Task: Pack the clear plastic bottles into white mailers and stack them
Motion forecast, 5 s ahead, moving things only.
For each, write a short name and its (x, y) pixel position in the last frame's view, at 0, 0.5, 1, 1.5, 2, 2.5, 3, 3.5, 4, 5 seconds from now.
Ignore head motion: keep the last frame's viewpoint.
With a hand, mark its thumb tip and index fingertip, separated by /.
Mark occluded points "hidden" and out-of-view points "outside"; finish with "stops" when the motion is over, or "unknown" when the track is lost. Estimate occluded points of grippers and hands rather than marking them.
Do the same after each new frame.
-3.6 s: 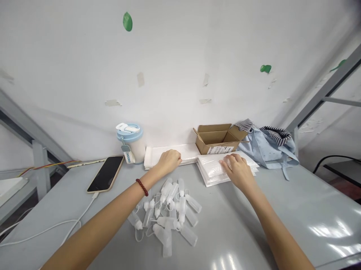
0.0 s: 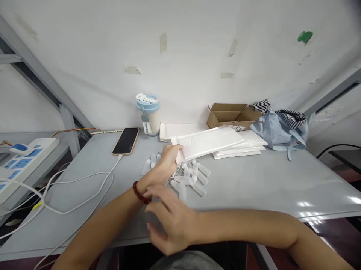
white bubble mailer: (207, 143) (214, 144) (222, 153) (213, 159) (226, 153) (218, 163) (219, 166) (214, 169) stops
clear plastic bottle: hidden hidden hidden hidden hidden hidden hidden (165, 151) (172, 156) hidden
left hand: (183, 140)/(186, 143) (191, 148)/(190, 147) (193, 148)/(191, 151) (192, 158)/(191, 161) (200, 168)/(199, 164) (195, 175)/(193, 170) (190, 184)/(192, 177) (168, 151)/(168, 148) (171, 154)/(165, 154) (169, 157)/(170, 153)
right hand: (153, 224)/(145, 213) (158, 227)/(154, 207) (190, 169)/(189, 151) (196, 167)/(192, 142) (215, 149)/(216, 137) (206, 160)/(202, 149) (204, 162)/(200, 149) (202, 166)/(195, 153) (198, 169)/(193, 155) (198, 167)/(194, 155)

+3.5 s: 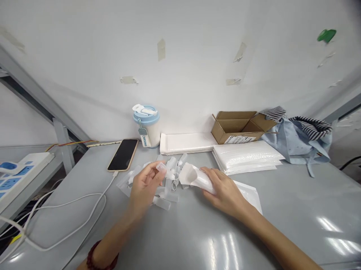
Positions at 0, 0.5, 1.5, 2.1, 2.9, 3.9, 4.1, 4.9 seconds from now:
white bubble mailer: (222, 192) (221, 194) (221, 193) (221, 193) (222, 191) (217, 200) (216, 201) (215, 196)
clear plastic bottle: (164, 170) (172, 178) hidden hidden hidden hidden hidden hidden
left hand: (168, 171)/(168, 166) (170, 176)/(164, 174) (169, 176)/(170, 170) (166, 176)/(169, 173) (162, 172)/(166, 172) (178, 187)/(185, 188) (178, 191)/(186, 196) (157, 167)/(154, 166)
right hand: (207, 187)/(199, 170) (203, 191)/(197, 174) (203, 190)/(198, 175) (203, 190)/(201, 175) (204, 187)/(199, 177) (196, 201)/(188, 185) (196, 201)/(188, 184) (199, 198)/(191, 181)

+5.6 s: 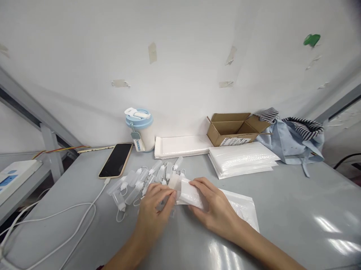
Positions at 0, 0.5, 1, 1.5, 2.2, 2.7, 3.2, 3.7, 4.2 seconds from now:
white bubble mailer: (215, 203) (210, 205) (208, 209) (208, 211) (210, 201) (222, 194) (216, 200) (214, 206) (217, 199)
left hand: (173, 192)/(177, 196) (178, 197)/(178, 188) (184, 208)/(180, 211) unknown
right hand: (194, 203)/(187, 185) (191, 213)/(186, 189) (189, 225)/(182, 197) (186, 230)/(180, 197) (192, 206)/(176, 193) (193, 199)/(185, 189) (197, 215)/(183, 206) (198, 206)/(187, 201) (203, 203)/(191, 197)

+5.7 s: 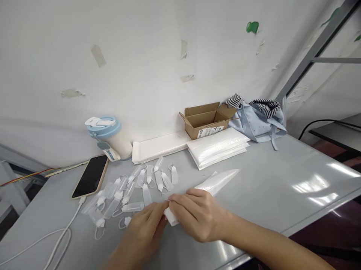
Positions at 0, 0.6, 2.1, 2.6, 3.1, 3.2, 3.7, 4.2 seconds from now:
white bubble mailer: (203, 194) (223, 141) (220, 138) stops
white bubble mailer: (161, 147) (161, 147) (160, 143) (135, 165) (146, 185) (149, 181) (164, 196) (186, 202)
left hand: (164, 211)/(178, 207) (208, 151)/(206, 159) (170, 150)/(168, 145) (134, 168)/(146, 156) (124, 195)/(130, 181) (101, 183)/(102, 173) (129, 201)/(136, 198) (154, 208)/(154, 217)
right hand: (181, 207)/(173, 210) (213, 154)/(212, 151) (207, 143)/(216, 136) (205, 146)/(210, 135) (182, 183)/(164, 182) (185, 182)/(165, 180) (173, 212)/(156, 187) (170, 230)/(154, 193)

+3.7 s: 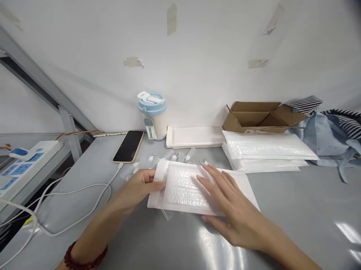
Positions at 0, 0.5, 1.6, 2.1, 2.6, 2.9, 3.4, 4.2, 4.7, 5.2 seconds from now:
white bubble mailer: (203, 190) (228, 204) (233, 195) (232, 190) (235, 203) (234, 211) (238, 197) (222, 199) (225, 201) (229, 203)
clear plastic bottle: (176, 204) (176, 204) (176, 204) (179, 195) (172, 179) (188, 197) hidden hidden hidden hidden
clear plastic bottle: (167, 214) (167, 214) (167, 214) hidden hidden hidden (166, 212) (179, 183) (189, 192) (190, 194)
left hand: (169, 182)/(173, 181) (192, 198)/(188, 206) (161, 206)/(170, 202) (170, 195)/(177, 197) (170, 181)/(171, 177) (186, 197)/(192, 187) (164, 212)/(162, 210) (176, 187)/(177, 177) (178, 189)/(180, 191) (180, 188)/(179, 192)
right hand: (209, 209)/(198, 179) (201, 224)/(193, 183) (211, 197)/(206, 167) (209, 195)/(203, 167) (207, 206)/(198, 175) (203, 215)/(194, 182) (210, 194)/(210, 167) (199, 210)/(194, 180) (202, 208)/(199, 184) (200, 208)/(198, 187)

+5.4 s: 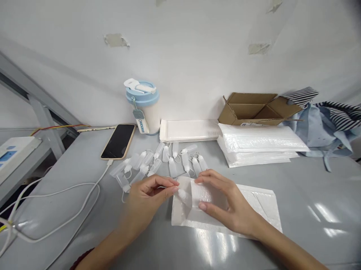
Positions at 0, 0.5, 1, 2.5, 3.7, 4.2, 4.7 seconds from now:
white bubble mailer: (227, 206) (233, 204) (236, 205) (243, 199) (245, 199) (238, 215) (241, 207)
clear plastic bottle: (184, 197) (195, 198) (200, 204) hidden hidden hidden hidden
clear plastic bottle: (178, 179) (178, 179) (178, 179) (178, 179) (194, 191) hidden hidden
left hand: (176, 186)/(175, 189) (178, 193)/(187, 195) (186, 200)/(194, 204) (192, 216)/(206, 211) (183, 198)/(187, 197) (195, 213)/(211, 221) (192, 204)/(198, 211)
right hand: (198, 201)/(194, 185) (209, 174)/(208, 178) (210, 174)/(215, 178) (219, 169)/(228, 176) (220, 176)/(219, 180) (207, 191)/(215, 197) (211, 178)/(221, 187)

